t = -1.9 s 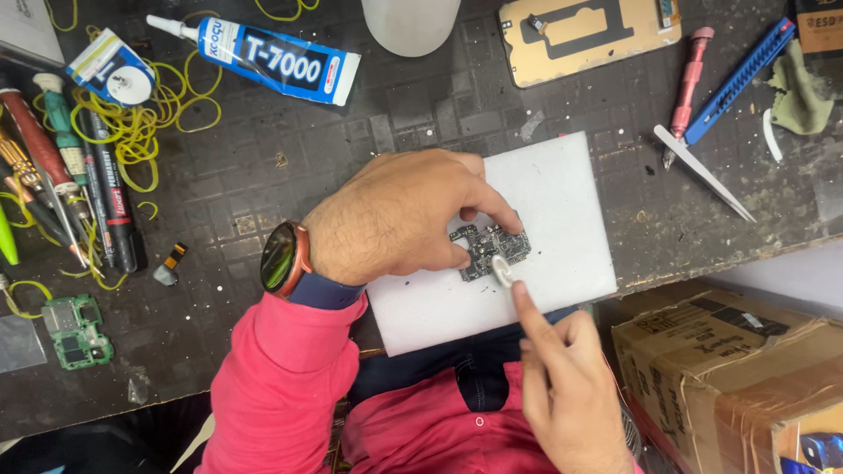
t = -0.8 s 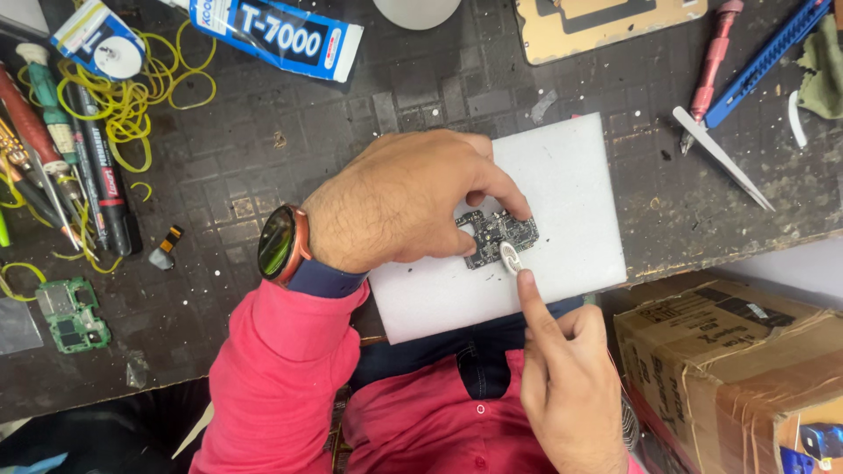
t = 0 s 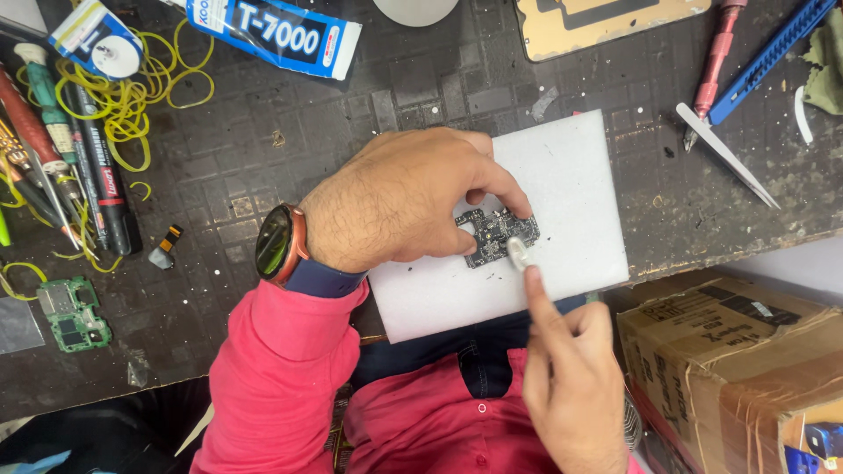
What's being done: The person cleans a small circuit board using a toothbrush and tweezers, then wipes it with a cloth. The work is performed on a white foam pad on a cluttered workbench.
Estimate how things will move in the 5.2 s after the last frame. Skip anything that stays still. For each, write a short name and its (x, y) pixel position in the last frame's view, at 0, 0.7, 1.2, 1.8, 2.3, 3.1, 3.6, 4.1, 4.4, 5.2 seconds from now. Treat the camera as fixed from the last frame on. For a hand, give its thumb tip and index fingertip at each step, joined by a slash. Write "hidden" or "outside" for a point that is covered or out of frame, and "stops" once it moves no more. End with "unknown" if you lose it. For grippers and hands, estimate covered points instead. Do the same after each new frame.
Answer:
white toothbrush: (519, 254) (507, 267) (525, 252) (510, 258) (487, 274) (516, 259) (522, 252) (491, 277) (543, 243) (516, 257)
right hand: (535, 338)/(529, 274) (534, 349)/(524, 286) (544, 344)/(540, 276) (530, 344)/(524, 277) (525, 364)/(504, 292) (539, 345)/(532, 279) (542, 345)/(533, 276) (526, 362)/(509, 296) (560, 331)/(560, 268) (546, 344)/(530, 278)

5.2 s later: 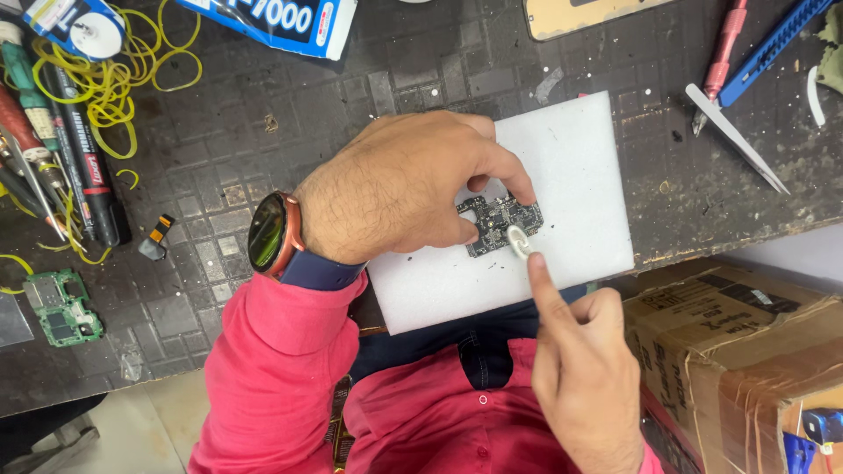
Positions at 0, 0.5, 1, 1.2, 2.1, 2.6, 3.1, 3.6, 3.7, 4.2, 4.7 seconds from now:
white toothbrush: (519, 242) (528, 240) (528, 239) (528, 239) (519, 247) (518, 251) (515, 251) (572, 248) (555, 243) (518, 249) (517, 248)
right hand: (549, 331)/(534, 264) (554, 330)/(540, 260) (552, 329)/(541, 260) (550, 331)/(539, 263) (549, 336)/(533, 267) (549, 341)/(532, 270) (546, 343)/(527, 268) (578, 334)/(588, 274) (569, 331)/(568, 268) (545, 337)/(531, 269) (547, 339)/(533, 270)

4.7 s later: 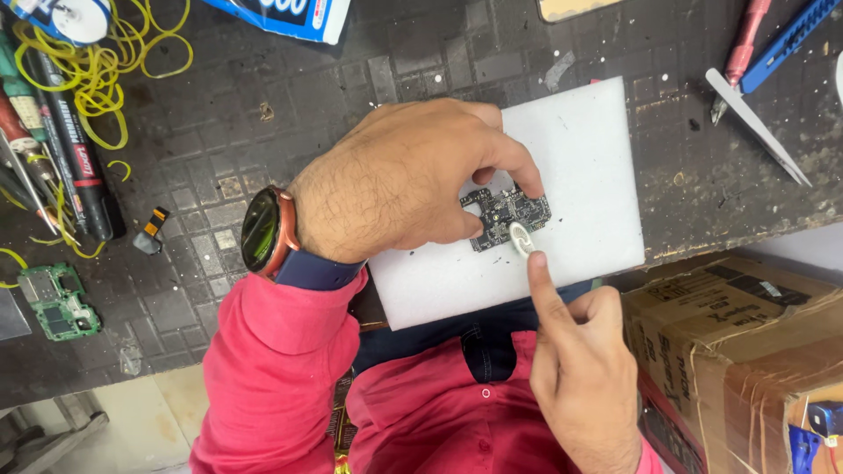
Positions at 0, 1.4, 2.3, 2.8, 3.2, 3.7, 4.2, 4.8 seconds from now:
white toothbrush: (522, 240) (533, 231) stops
right hand: (551, 333)/(538, 263) (543, 308)/(546, 251) (550, 319)/(543, 253) (551, 318)/(543, 252) (555, 318)/(546, 252) (551, 309)/(550, 251) stops

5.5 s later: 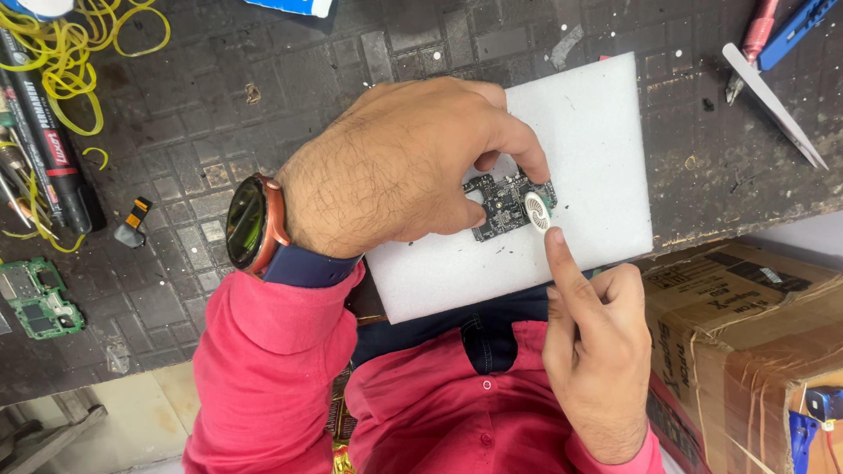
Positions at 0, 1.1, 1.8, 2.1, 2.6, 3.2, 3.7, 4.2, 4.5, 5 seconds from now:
white toothbrush: (537, 213) (513, 233) (535, 219) (523, 219) (516, 236) (521, 229) (529, 225) (535, 224) (535, 225) (542, 223)
right hand: (556, 296)/(553, 237) (547, 324)/(532, 253) (555, 310)/(552, 241) (551, 320)/(537, 245) (548, 332)/(534, 260) (551, 325)/(539, 251) (555, 319)/(548, 245) (559, 323)/(554, 248) (562, 322)/(553, 248) (565, 320)/(559, 248)

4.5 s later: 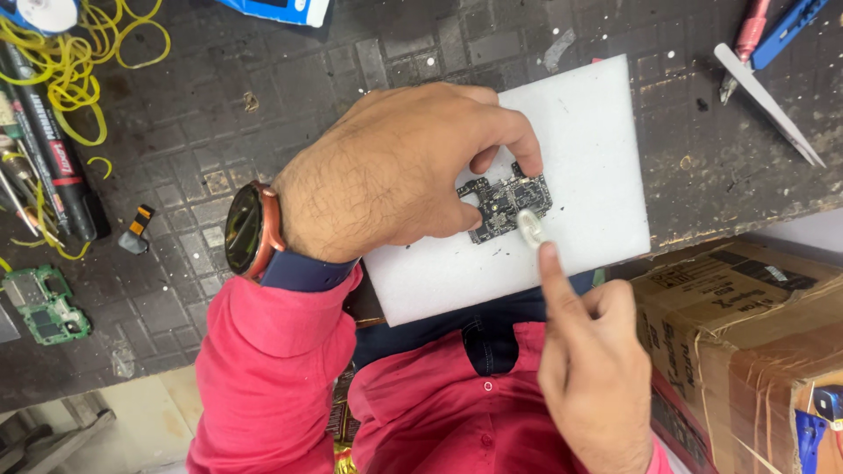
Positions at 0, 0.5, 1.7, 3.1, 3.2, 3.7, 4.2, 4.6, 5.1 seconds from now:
white toothbrush: (532, 229) (539, 226) (527, 232) (529, 228) (529, 227) (527, 231) (526, 233) (560, 229) (537, 222)
left hand: (458, 214)/(520, 168) (458, 216)/(520, 170) (466, 218)/(528, 169) (462, 210)/(527, 140) (461, 209)/(526, 139) (463, 215)/(525, 147) (464, 218)/(525, 148) (466, 220)/(521, 147) (477, 215)/(522, 148)
right hand: (561, 325)/(550, 251) (564, 322)/(556, 251) (552, 326)/(541, 254) (549, 321)/(544, 249) (550, 320)/(545, 249) (549, 324)/(543, 251) (547, 324)/(542, 252) (570, 316)/(579, 248) (555, 312)/(552, 240)

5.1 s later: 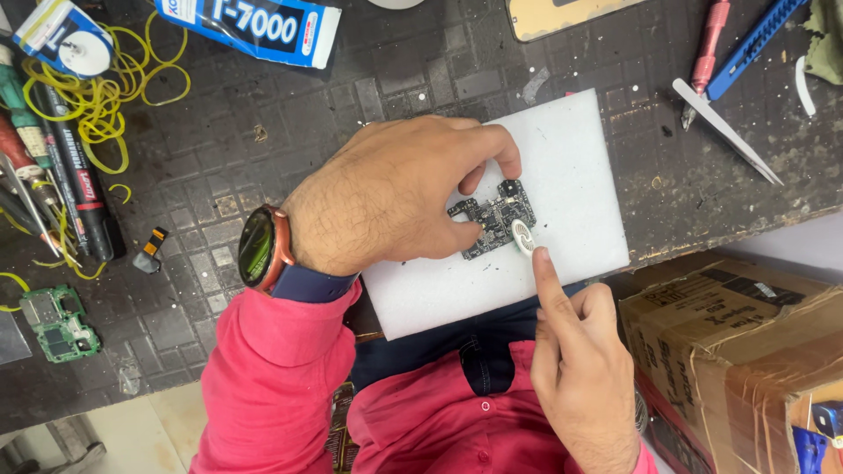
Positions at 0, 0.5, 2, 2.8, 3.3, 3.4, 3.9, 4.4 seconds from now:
white toothbrush: (524, 238) (521, 240) (524, 240) (518, 248) (521, 249) (512, 253) (530, 242) (537, 243)
left hand: (466, 230)/(504, 170) (488, 222)/(501, 169) (489, 226)/(500, 165) (487, 218)/(501, 171) stops
right hand: (545, 323)/(538, 254) (545, 323)/(537, 256) (540, 326)/(539, 257) (538, 331)/(534, 264) (544, 336)/(538, 267) (547, 343)/(530, 272) (552, 330)/(544, 261) (555, 330)/(549, 260)

